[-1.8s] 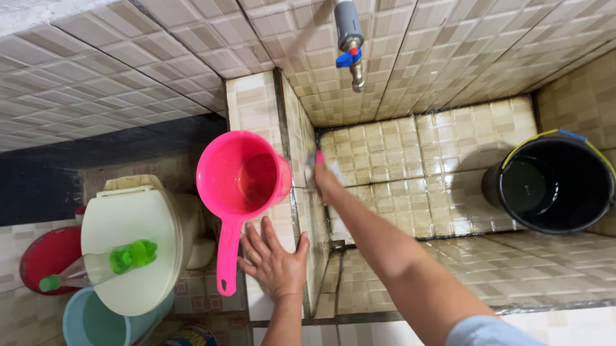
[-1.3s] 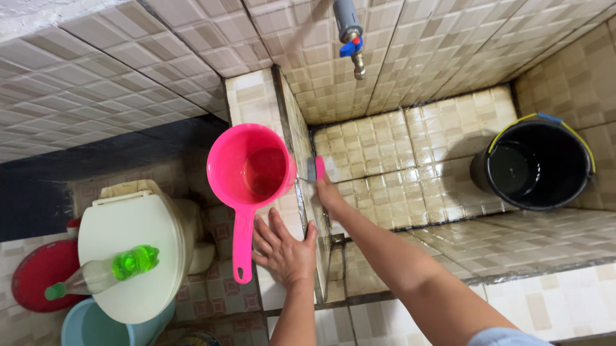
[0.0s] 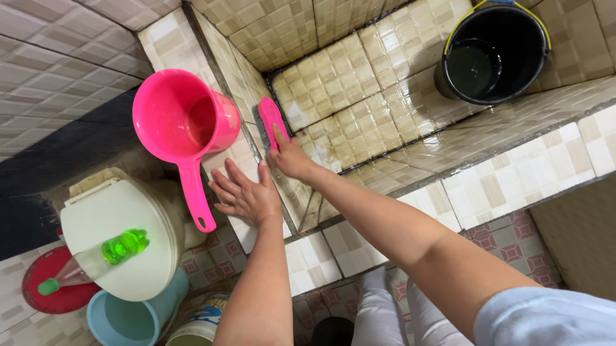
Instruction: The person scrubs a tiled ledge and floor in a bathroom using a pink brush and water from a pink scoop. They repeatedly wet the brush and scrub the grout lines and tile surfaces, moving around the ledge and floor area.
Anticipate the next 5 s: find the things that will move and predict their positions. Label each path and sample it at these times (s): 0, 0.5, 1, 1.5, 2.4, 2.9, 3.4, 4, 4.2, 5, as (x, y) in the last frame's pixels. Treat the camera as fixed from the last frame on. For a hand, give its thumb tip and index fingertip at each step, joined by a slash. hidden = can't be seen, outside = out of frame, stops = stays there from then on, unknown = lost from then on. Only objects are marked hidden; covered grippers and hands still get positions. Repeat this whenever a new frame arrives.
pink scrub brush: (272, 122) (267, 121) (264, 116) (274, 125) (268, 96) (263, 84) (246, 57) (279, 105) (294, 141) (294, 142)
right hand: (276, 157)/(281, 133) (269, 161)/(274, 130) (270, 159)/(274, 130) (272, 155)/(276, 130) (268, 123)/(268, 96) (265, 112)/(263, 86) (254, 93)/(249, 65) (278, 130)/(279, 109) (291, 154)/(294, 137) (291, 165)/(291, 164)

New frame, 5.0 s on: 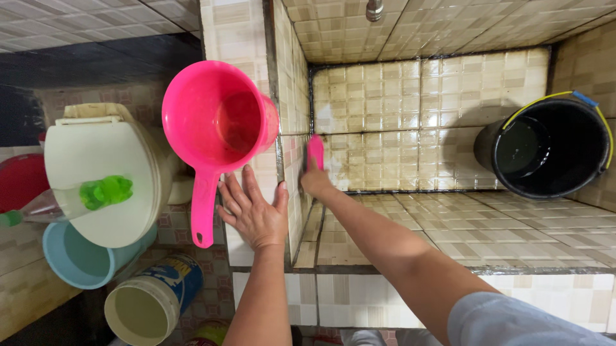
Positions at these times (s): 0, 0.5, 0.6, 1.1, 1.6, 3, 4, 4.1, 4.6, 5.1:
pink scrub brush: (315, 154) (315, 155) (317, 191) (315, 206) (374, 219) (462, 225) (408, 216) (353, 221) (558, 209) (362, 210)
left hand: (285, 186)/(245, 167) (285, 186)/(244, 168) (285, 186)/(244, 168) (284, 184)/(245, 167) (285, 183)/(247, 165) (284, 183)/(244, 165) (284, 182)/(243, 165) (286, 183)/(244, 167) (282, 195)/(244, 172) (277, 198)/(245, 174)
right hand: (303, 176)/(304, 174) (302, 177)/(304, 177) (301, 202)/(303, 204) (303, 213)/(306, 211) (383, 239)/(380, 227) (455, 236)/(467, 236) (399, 228)/(412, 229) (355, 234)/(359, 228) (543, 223)/(549, 212) (365, 229)/(366, 221)

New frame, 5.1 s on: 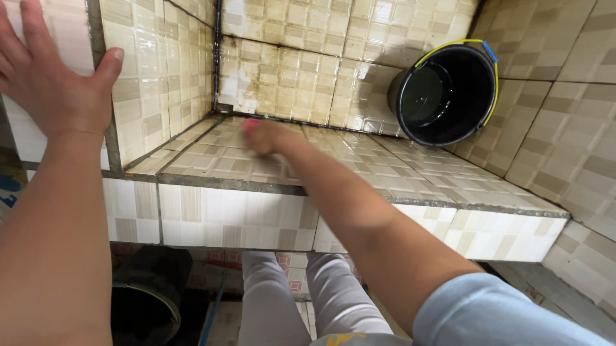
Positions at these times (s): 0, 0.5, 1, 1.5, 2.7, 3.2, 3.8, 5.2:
pink scrub brush: (252, 128) (380, 135) (209, 122) (384, 145) hidden (277, 125) (366, 141) (208, 142)
left hand: (108, 75)/(32, 14) (109, 73)/(33, 11) (110, 74)/(43, 28) (109, 78)/(48, 35) (109, 75)/(28, 17) (119, 61)/(28, 1) (125, 56)/(32, 1) (121, 51)/outside
right hand: (251, 149)/(256, 142) (367, 144)/(374, 143) (224, 136)/(222, 126) (357, 139)/(365, 139) (307, 128)/(313, 125) (284, 138)/(290, 133) (357, 155)/(366, 153) (207, 155)/(225, 139)

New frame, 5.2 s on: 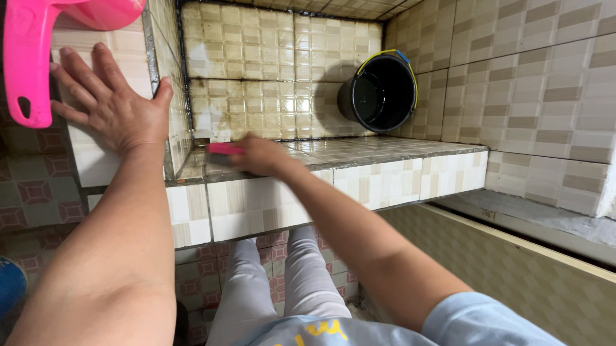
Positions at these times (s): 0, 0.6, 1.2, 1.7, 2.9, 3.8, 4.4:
pink scrub brush: (226, 153) (320, 144) (397, 136) (272, 150) (407, 138) (381, 143) hidden
left hand: (168, 82)/(95, 46) (168, 82)/(94, 46) (171, 79)/(96, 42) (172, 102)/(127, 99) (311, 149)/(298, 156) unknown
right hand: (231, 161)/(237, 150) (277, 156)/(286, 154) (382, 146)/(393, 137) (288, 153)/(283, 143) (414, 144)/(408, 136) (388, 146)/(382, 137) (416, 138)/(417, 132)

